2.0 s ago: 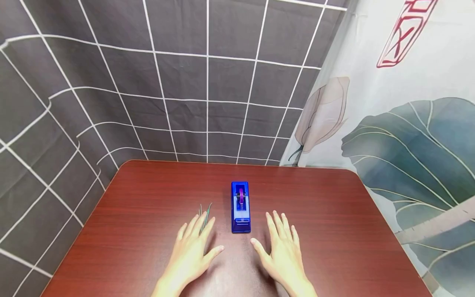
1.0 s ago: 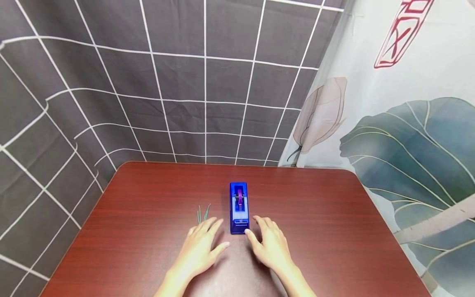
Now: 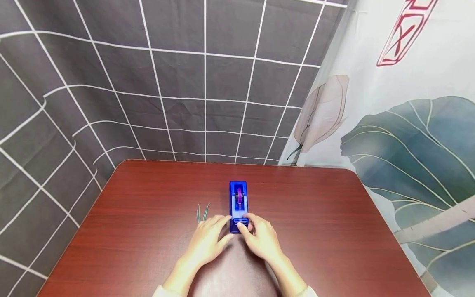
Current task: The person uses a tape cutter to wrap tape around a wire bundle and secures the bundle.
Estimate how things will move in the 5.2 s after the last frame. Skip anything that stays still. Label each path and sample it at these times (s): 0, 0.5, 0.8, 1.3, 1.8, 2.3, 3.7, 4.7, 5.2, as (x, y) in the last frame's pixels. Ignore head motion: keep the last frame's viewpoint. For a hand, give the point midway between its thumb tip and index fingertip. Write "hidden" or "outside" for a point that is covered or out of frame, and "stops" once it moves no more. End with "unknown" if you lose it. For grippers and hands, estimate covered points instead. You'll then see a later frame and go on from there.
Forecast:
clear tape strip: (240, 210) (240, 210) (240, 210) (240, 210) (241, 208) (240, 211) (242, 211) (243, 217) (243, 223)
right hand: (244, 223) (243, 219) (242, 219) (241, 219) (244, 212) (241, 218) (243, 218) (244, 227) (245, 234)

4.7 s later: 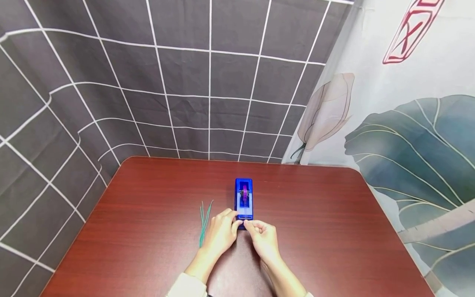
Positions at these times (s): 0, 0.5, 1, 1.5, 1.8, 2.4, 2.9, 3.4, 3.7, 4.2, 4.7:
clear tape strip: (246, 214) (246, 221) (247, 224) (247, 225) (247, 226) (246, 227) (246, 228) (246, 228) (246, 227) (247, 229) (248, 230)
left hand: (243, 220) (243, 219) (240, 218) (206, 225) (206, 232) (200, 233) (198, 230) (200, 232) (200, 232) (202, 231) (207, 236)
right hand: (247, 224) (248, 231) (249, 236) (249, 236) (249, 238) (247, 242) (247, 241) (247, 240) (247, 240) (248, 242) (249, 246)

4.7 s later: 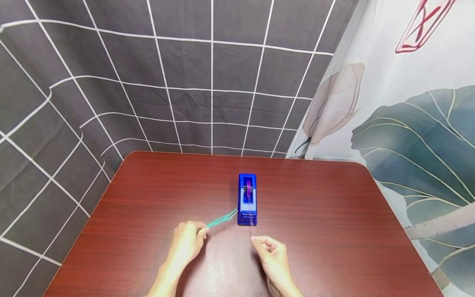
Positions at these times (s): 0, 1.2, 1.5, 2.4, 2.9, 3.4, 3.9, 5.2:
green wire bundle: (209, 225) (241, 230) (243, 229) (246, 231) stops
left hand: (210, 233) (240, 234) (242, 232) (247, 234) stops

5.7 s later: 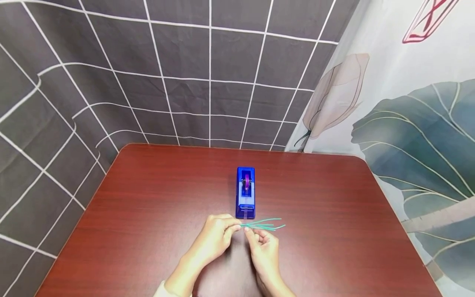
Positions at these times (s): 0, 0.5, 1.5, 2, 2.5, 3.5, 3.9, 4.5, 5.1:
right hand: (248, 232) (247, 230) (248, 228) (248, 226) (241, 240) (252, 229) stops

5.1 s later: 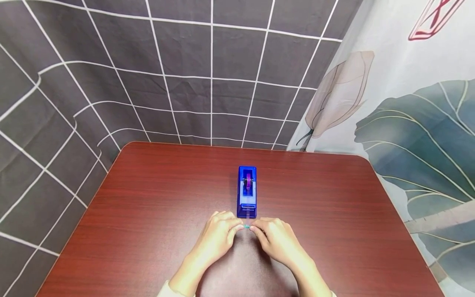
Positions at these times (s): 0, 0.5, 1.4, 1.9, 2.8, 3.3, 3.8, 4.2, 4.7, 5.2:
green wire bundle: (247, 226) (246, 228) (248, 237) (248, 238) (247, 232) stops
left hand: (246, 229) (246, 230) (248, 240) (249, 240) (247, 235) stops
right hand: (253, 231) (253, 233) (255, 242) (256, 247) (254, 238) stops

